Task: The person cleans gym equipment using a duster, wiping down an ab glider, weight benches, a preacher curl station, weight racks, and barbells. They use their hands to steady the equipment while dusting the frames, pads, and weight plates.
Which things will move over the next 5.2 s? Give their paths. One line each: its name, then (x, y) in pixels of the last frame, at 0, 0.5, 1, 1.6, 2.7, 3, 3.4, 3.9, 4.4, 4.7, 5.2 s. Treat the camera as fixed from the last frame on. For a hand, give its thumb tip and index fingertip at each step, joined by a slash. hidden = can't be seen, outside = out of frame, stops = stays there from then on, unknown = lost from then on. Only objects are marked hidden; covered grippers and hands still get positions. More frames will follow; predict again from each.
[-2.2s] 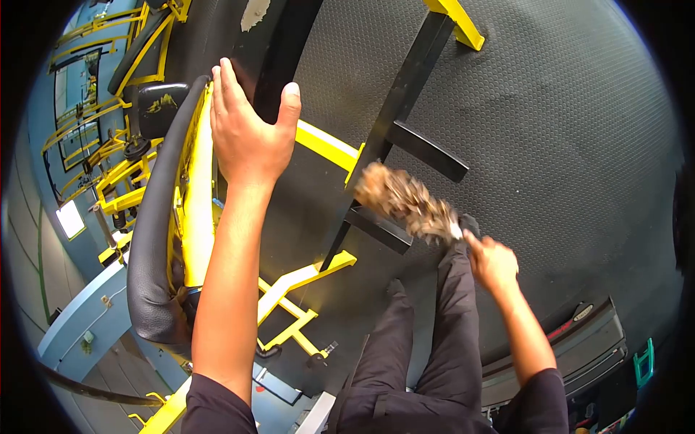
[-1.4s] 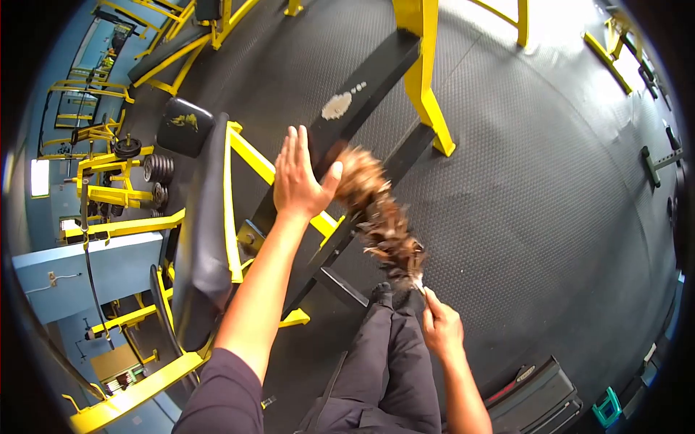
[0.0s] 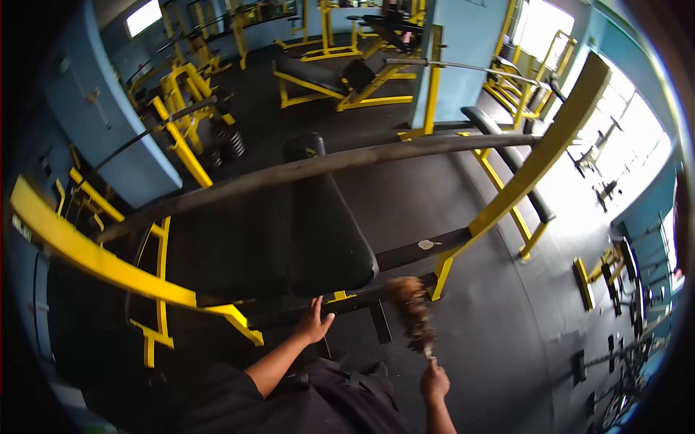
brown feather duster: (415, 317) (318, 301) (225, 301) (270, 271) (516, 217) (415, 178) (148, 250) (279, 207) (591, 178) (587, 153) (480, 284)
left hand: (333, 317)/(319, 296) (287, 353)/(262, 338) (224, 315)/(205, 299) (265, 317)/(257, 293) (333, 197)/(309, 158) (300, 214)/(268, 175) (116, 259)/(103, 246) (201, 236)/(178, 204) (427, 169)/(417, 131) (491, 159)/(483, 130) (514, 151)/(506, 131)
right hand: (430, 370)/(433, 361) (366, 350)/(360, 336) (299, 347)/(284, 330) (338, 332)/(326, 314) (502, 298)/(499, 291) (421, 300)/(424, 284) (235, 316)/(227, 305) (333, 304)/(333, 293) (568, 286)/(573, 276) (591, 250)/(597, 240) (490, 336)/(489, 334)

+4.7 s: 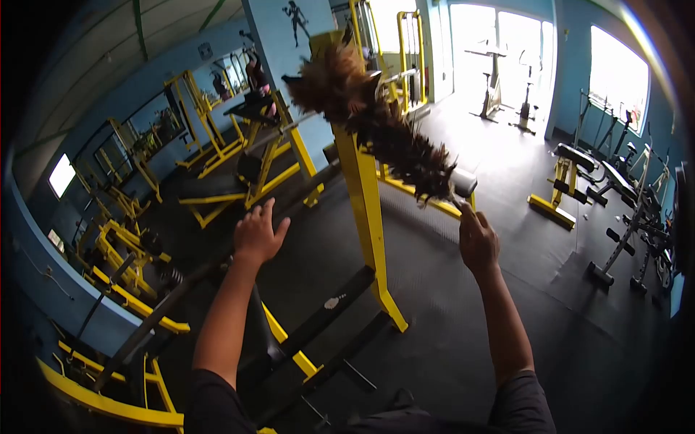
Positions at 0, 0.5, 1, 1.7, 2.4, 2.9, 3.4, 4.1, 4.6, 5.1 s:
brown feather duster: (386, 132) (408, 305) (382, 197) (365, 181) (404, 345) (400, 277) (391, 208) (420, 307) (418, 277) (387, 206)
left hand: (286, 221)/(270, 200) (317, 192)/(304, 178) (319, 190)/(302, 180) (321, 187)/(303, 180) (272, 164)/(264, 148) (313, 186)/(298, 179) (360, 218)/(340, 199) (375, 197)/(338, 201) (362, 205)/(328, 212) unknown
right hand: (464, 220)/(464, 204) (446, 344)/(447, 342) (347, 268)/(347, 270) (342, 258)/(344, 251) (390, 367)/(388, 372) (416, 320)/(417, 313) (449, 248)/(439, 243) (438, 326)/(436, 329) (444, 294)/(441, 297) (452, 246)/(440, 235)

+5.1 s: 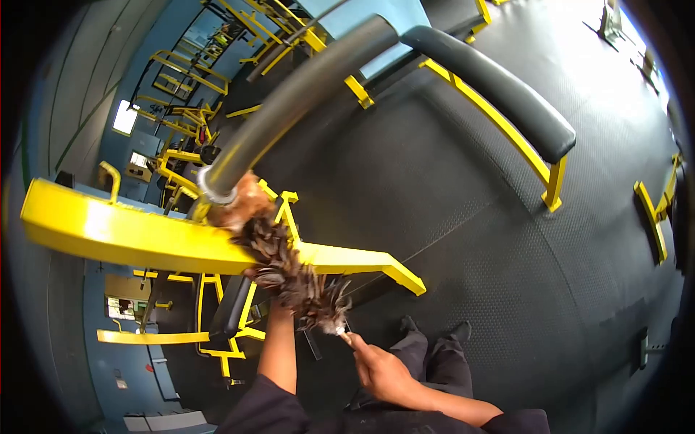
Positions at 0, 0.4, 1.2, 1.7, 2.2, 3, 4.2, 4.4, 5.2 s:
brown feather duster: (282, 267) (279, 292) (296, 222) (410, 108) (321, 1) (291, 183) (131, 223) (123, 248) (313, 271)
right hand: (357, 361)/(353, 336) (369, 383)/(361, 370) (416, 329)/(413, 307) (517, 235)/(512, 211) (481, 56)/(464, 58) (378, 120)/(377, 132) (212, 156)/(213, 171) (196, 175)/(195, 188) (377, 158)/(375, 163)

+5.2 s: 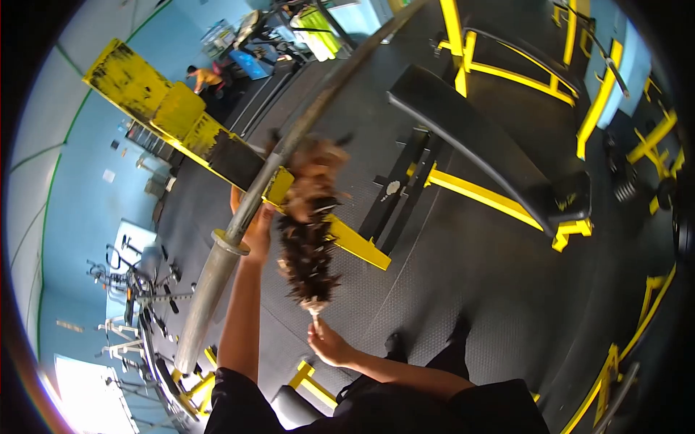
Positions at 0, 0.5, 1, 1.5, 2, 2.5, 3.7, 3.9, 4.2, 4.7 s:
brown feather duster: (308, 233) (349, 247) (378, 292) (391, 274) (408, 259) (415, 259) (248, 101) (277, 125) (404, 88) (425, 52)
left hand: (270, 207)/(239, 185) (316, 207)/(279, 195) (310, 211)/(280, 205) (293, 212)/(282, 204) (286, 222)/(269, 214) (302, 227)/(286, 222) (325, 231)/(310, 212) (326, 221)/(293, 212) (324, 224)/(292, 226) (357, 115)/(346, 93)
right hand: (307, 339)/(308, 335) (328, 327)/(337, 318) (353, 347)/(361, 347) (377, 306)/(381, 303) (427, 291)/(427, 284) (460, 306)/(457, 294) (417, 226)/(399, 190) (426, 230)/(414, 200) (467, 189)/(464, 168) (478, 124)/(477, 116)

